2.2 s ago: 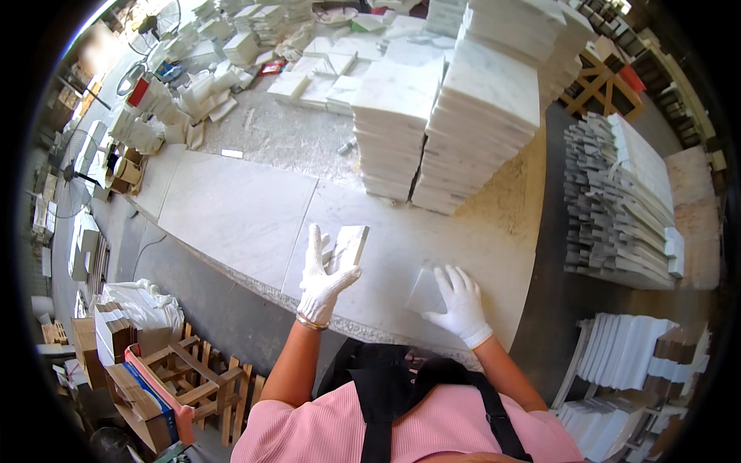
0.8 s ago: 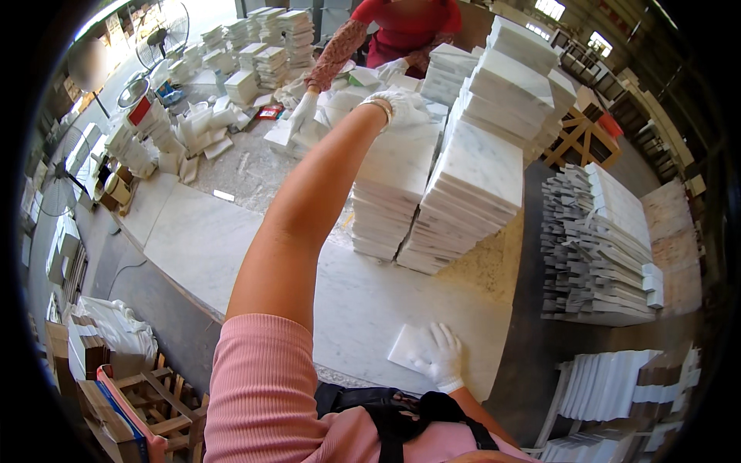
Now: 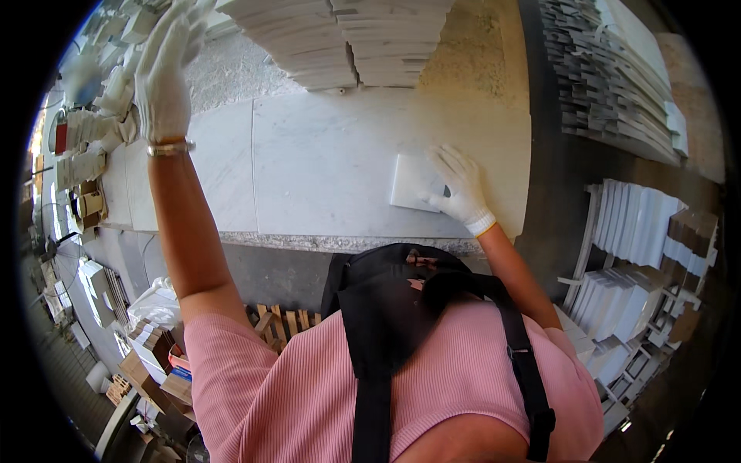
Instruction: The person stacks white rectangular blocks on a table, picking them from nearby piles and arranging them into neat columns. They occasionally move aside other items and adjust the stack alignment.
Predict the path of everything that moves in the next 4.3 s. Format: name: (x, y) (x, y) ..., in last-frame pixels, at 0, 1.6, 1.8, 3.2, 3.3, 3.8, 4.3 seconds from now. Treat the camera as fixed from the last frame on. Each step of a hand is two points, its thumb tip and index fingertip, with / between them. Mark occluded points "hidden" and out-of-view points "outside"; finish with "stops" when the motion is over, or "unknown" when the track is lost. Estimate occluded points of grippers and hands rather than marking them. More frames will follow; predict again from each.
square white marble tile: (415, 182) (444, 166) (413, 187) (565, 250) (576, 254) (532, 229) (477, 176)
left hand: (180, 26)/(187, 9) (364, 209)/(361, 191) (358, 223)/(351, 202) (524, 259)/(532, 238) (529, 280)/(535, 268) (424, 260)/(421, 258) (417, 216)/(413, 211)
right hand: (424, 202)/(430, 156) (444, 197)/(442, 146) (422, 219)/(411, 163) (560, 265)/(572, 231) (571, 270)/(583, 237) (523, 254)/(538, 207) (474, 198)/(482, 155)

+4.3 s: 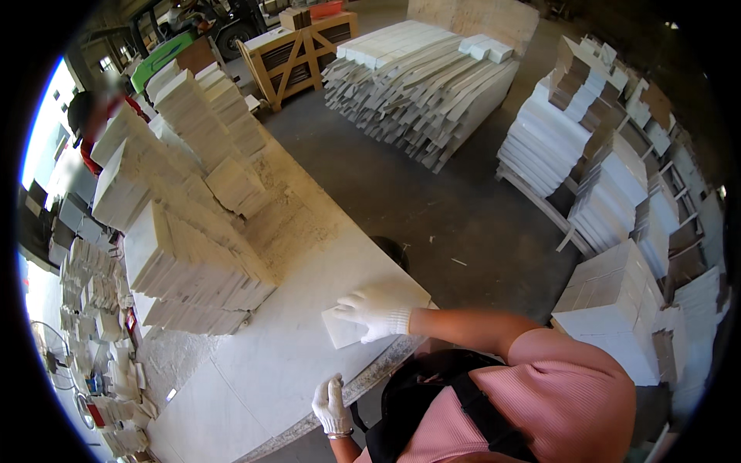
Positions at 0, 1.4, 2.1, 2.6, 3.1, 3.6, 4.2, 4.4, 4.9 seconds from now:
square white marble tile: (345, 326) (394, 301) stops
left hand: (334, 380)/(337, 376) (496, 157)/(478, 151) (499, 85)/(489, 88) (486, 72)/(478, 76) (467, 48)/(456, 51) (476, 33)/(464, 30) (485, 36)/(487, 31) stops
right hand: (365, 336)/(338, 311) (541, 174)/(543, 163) (543, 130)/(544, 132) (513, 75)/(512, 74) (508, 49)/(513, 46) (501, 39)/(506, 32) stops

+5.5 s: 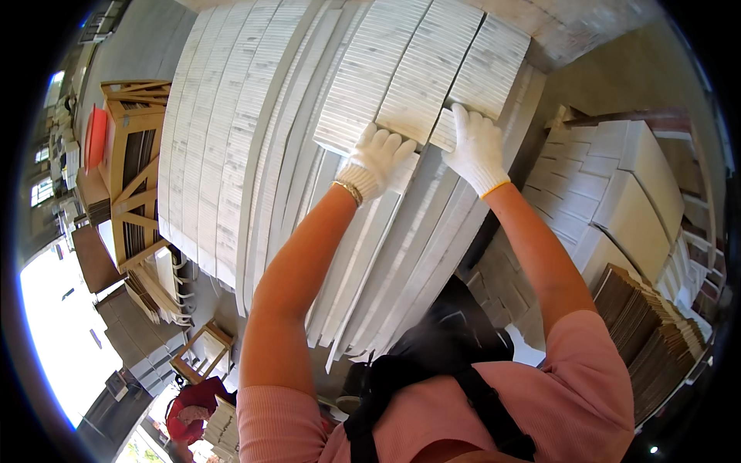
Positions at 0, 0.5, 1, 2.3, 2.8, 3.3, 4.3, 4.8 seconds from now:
stack of white marble tiles: (395, 168) (384, 198) (368, 392) (460, 454) (460, 461) outside outside outside
stack of white marble tiles: (452, 132) (452, 134) (486, 214) hidden hidden outside outside outside
left hand: (394, 161)/(408, 144) (377, 222)/(373, 192) (351, 424)/(347, 400) outside/(460, 462) outside outside outside outside
right hand: (452, 147)/(457, 115) (452, 149)/(459, 118) (482, 214)/(486, 179) (391, 432)/(382, 423) (401, 451)/(394, 444) outside outside outside

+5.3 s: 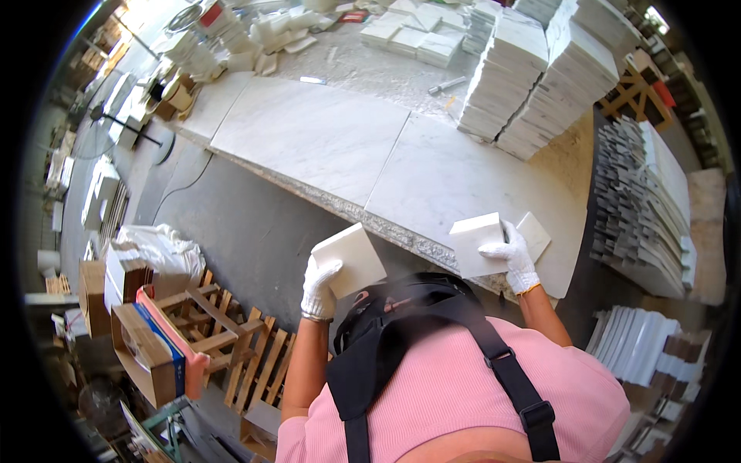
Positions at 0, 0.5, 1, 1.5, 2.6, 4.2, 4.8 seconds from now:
stack of white marble tiles: (350, 259) (446, 183) (485, 182) (474, 178) stops
stack of white marble tiles: (479, 244) (494, 245) (526, 236) (511, 192) (494, 162) stops
left hand: (338, 264)/(339, 243) (445, 164)/(437, 166) (491, 162)/(471, 169) (483, 162)/(460, 166) (401, 174)/(399, 174) (629, 317)/(622, 308) (671, 297)/(667, 292)
right hand: (482, 249)/(489, 221) (502, 240)/(513, 224) (540, 229)/(540, 217) (528, 178)/(522, 175) (549, 217)/(549, 226) (608, 368)/(603, 369) (613, 364)/(606, 368)

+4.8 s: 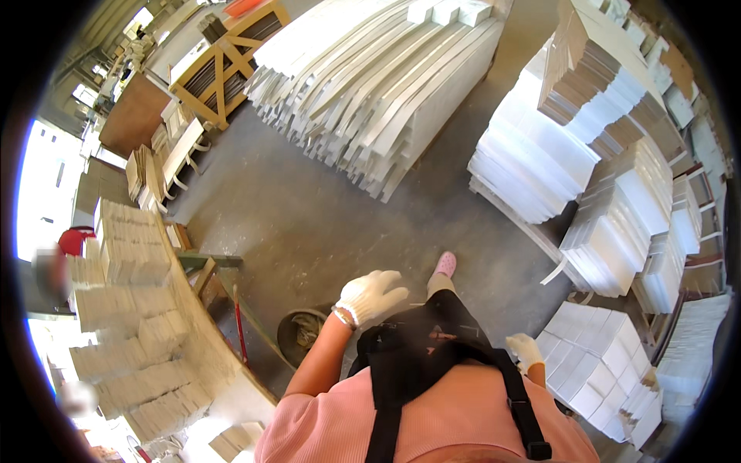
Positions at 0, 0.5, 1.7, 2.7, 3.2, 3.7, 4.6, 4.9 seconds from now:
stack of white marble tiles: hidden hidden outside outside outside (398, 2) (423, 172) (492, 251)
stack of white marble tiles: hidden hidden outside outside outside outside (404, 79) (409, 102)
left hand: (404, 295)/(398, 285) (409, 160)/(395, 159) outside (422, 2)/outside outside (398, 1)/(394, 11) (423, 180)/(414, 186) (502, 263)/(490, 266)
right hand: (506, 340)/(509, 340) (494, 146)/(498, 146) (444, 0)/outside (443, 0)/outside outside outside (406, 68)/(386, 76) (407, 93)/(399, 103)

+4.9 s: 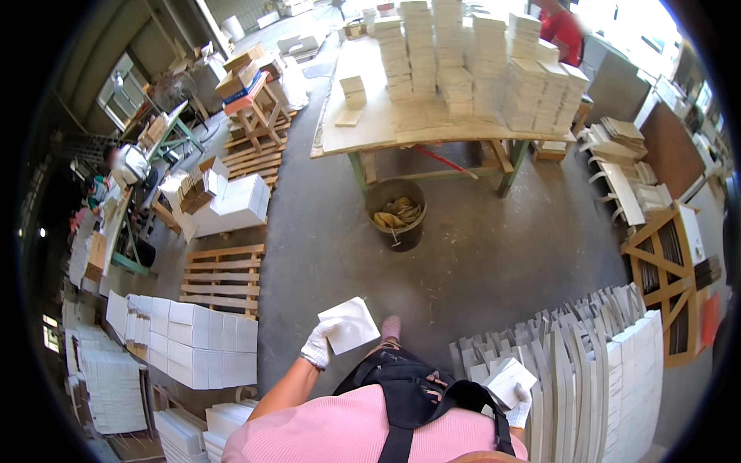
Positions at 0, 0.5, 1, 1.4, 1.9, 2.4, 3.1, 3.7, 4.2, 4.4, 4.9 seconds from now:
stack of white marble tiles: (350, 324) (276, 264) (239, 231) (222, 200) (225, 150) (257, 108) (306, 66) (340, 28) (351, 36) (351, 37) (342, 29)
stack of white marble tiles: (511, 383) (438, 285) (364, 140) (330, 65) (341, 57) (345, 52) (355, 51) (340, 31) hidden hidden hidden
left hand: (337, 321)/(344, 317) (267, 263)/(277, 261) (229, 232)/(237, 233) (223, 189)/(229, 193) (222, 148)/(226, 151) (252, 108)/(254, 111) (302, 65)/(304, 67) (341, 24)/(343, 27) (353, 27)/(358, 37) (352, 31)/(358, 39) (344, 24)/(350, 30)
right hand: (517, 386)/(518, 376) (446, 283)/(446, 279) (369, 134)/(370, 136) (333, 56)/(337, 60) (344, 48)/(351, 54) (348, 44)/(356, 51) (355, 43)/(357, 59) (340, 20)/(358, 29) (353, 28)/(363, 37) (352, 28)/(362, 37) (340, 20)/(358, 26)

